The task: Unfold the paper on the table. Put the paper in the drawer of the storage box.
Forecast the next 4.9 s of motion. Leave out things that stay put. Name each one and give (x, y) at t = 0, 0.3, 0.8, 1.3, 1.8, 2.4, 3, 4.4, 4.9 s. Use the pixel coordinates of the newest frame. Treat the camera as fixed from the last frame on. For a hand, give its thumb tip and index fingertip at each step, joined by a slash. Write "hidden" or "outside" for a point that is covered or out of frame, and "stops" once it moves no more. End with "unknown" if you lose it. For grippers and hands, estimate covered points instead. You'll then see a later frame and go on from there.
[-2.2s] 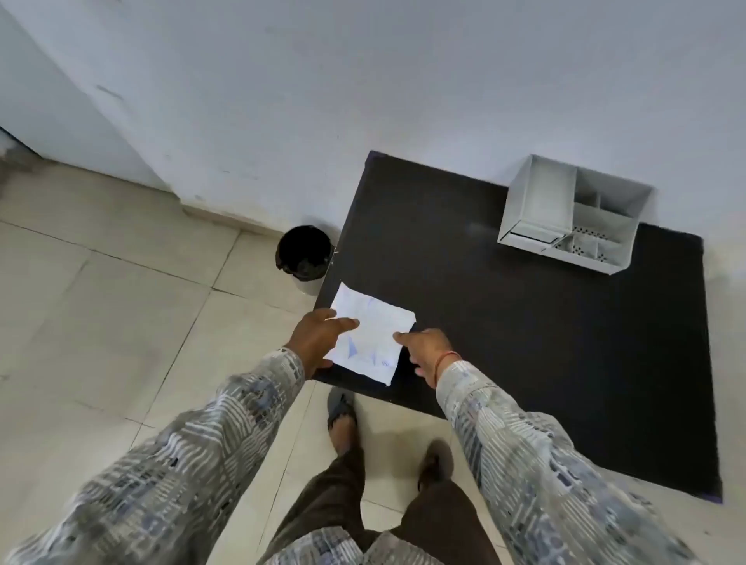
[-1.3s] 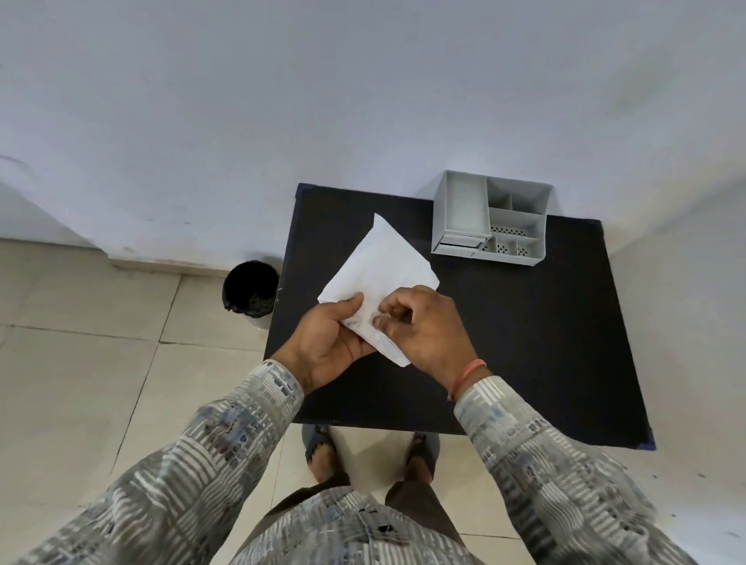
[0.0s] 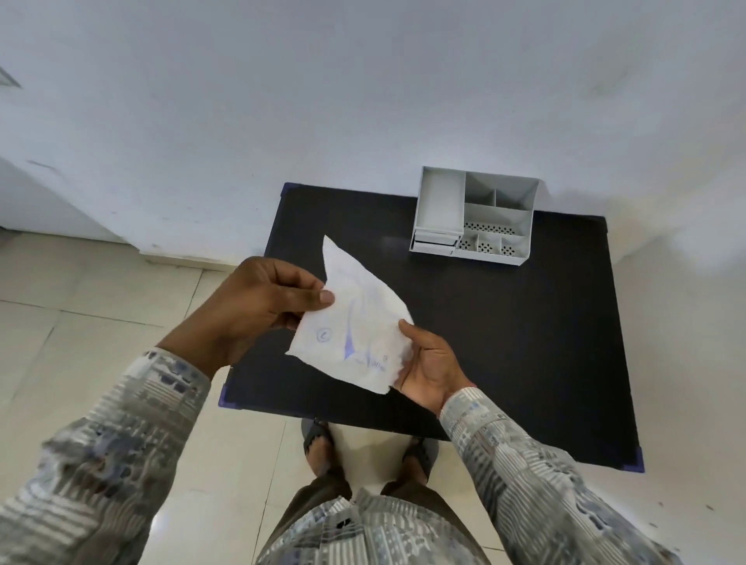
white paper with blue ink marks: (352, 320) (343, 337) (323, 352) (321, 347) (315, 346) (305, 342) stops
plain white tissue paper: hidden hidden (364, 356) (370, 357) (412, 337) (427, 284) (485, 327) (474, 290) (484, 299)
small gray plastic drawer: (432, 248) (432, 248) (432, 248) (432, 248) (432, 248) (432, 248) (432, 248) (438, 244) (432, 265)
left hand: (326, 297)/(323, 301) (310, 308)/(298, 294) (266, 350)/(279, 306) (299, 387)/(323, 345) (325, 355)/(339, 318) (424, 321)/(420, 294) (483, 365)/(471, 341) (430, 238)/(427, 236) (420, 288)/(412, 287)
right hand: (392, 326)/(373, 322) (373, 332)/(358, 325) (349, 341)/(346, 345) (364, 356)/(366, 354) (432, 344)/(434, 339) (476, 265)/(501, 234) (498, 310)/(491, 288) (478, 311)/(485, 297) (491, 319)/(496, 304)

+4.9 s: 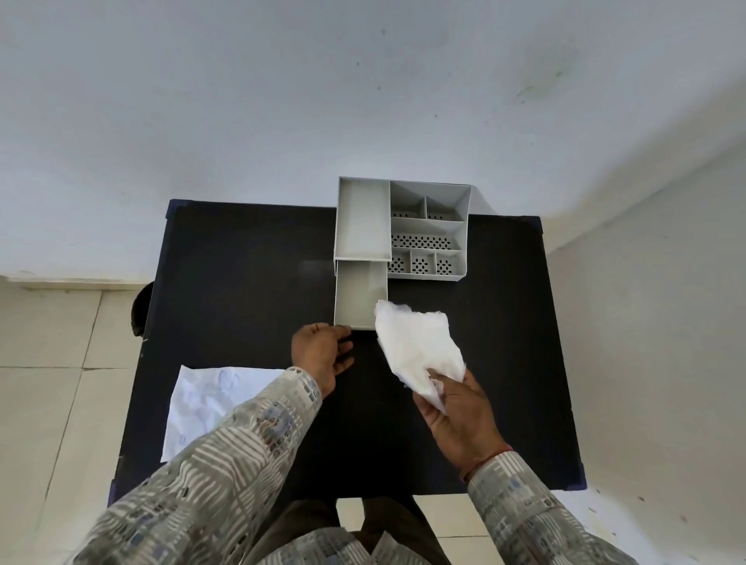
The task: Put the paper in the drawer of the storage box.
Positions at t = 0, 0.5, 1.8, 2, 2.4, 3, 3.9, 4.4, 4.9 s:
plain white tissue paper: (418, 348) (393, 330) (362, 297) (360, 295) (361, 294) (365, 294) (361, 290) (363, 288) (361, 280)
left hand: (346, 333)/(339, 329) (335, 325)/(337, 335) (341, 312)/(340, 297) (354, 303)/(340, 293) (357, 306)/(341, 286) (337, 321)/(345, 321) (358, 312)/(358, 294) (344, 329)/(357, 292) (352, 320)/(348, 298)
right hand: (427, 375)/(433, 351) (404, 353)/(416, 330) (371, 311)/(378, 290) (363, 311)/(375, 286) (372, 305)/(376, 269) (388, 307)/(380, 290) (376, 316)/(376, 286) (382, 305)/(381, 269) (373, 312)/(371, 280)

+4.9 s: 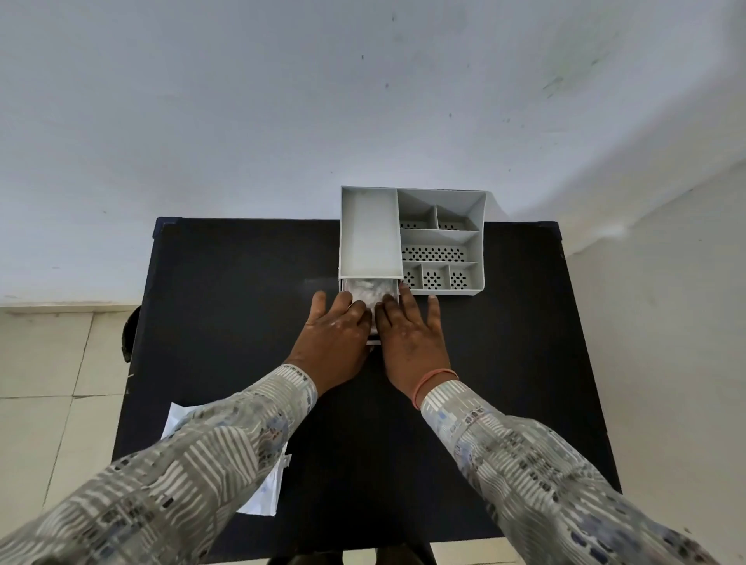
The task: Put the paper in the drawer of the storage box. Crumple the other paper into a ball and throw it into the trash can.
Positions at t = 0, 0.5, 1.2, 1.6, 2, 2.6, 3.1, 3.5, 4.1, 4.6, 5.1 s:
white paper with blue ink marks: (231, 457) (231, 457) (231, 457) (231, 457) (231, 457) outside hidden hidden hidden hidden (6, 311)
small gray plastic drawer: (369, 311) (370, 299) (370, 290) (371, 287) (370, 293) (370, 293) (370, 293) (370, 293) (370, 293) (370, 293) hidden
left hand: (362, 345)/(355, 320) (350, 325)/(355, 313) (349, 303)/(361, 285) (350, 325)/(357, 304) (323, 342)/(322, 320) (242, 456)/(206, 423) (159, 526)/(163, 483) outside outside outside (90, 335)/(93, 327)
right hand: (385, 336)/(381, 299) (388, 323)/(379, 288) (390, 327)/(376, 292) (388, 326)/(387, 314) (361, 339)/(362, 313) (249, 423)/(253, 434) (216, 480)/(197, 479) outside outside outside (146, 332)/(147, 332)

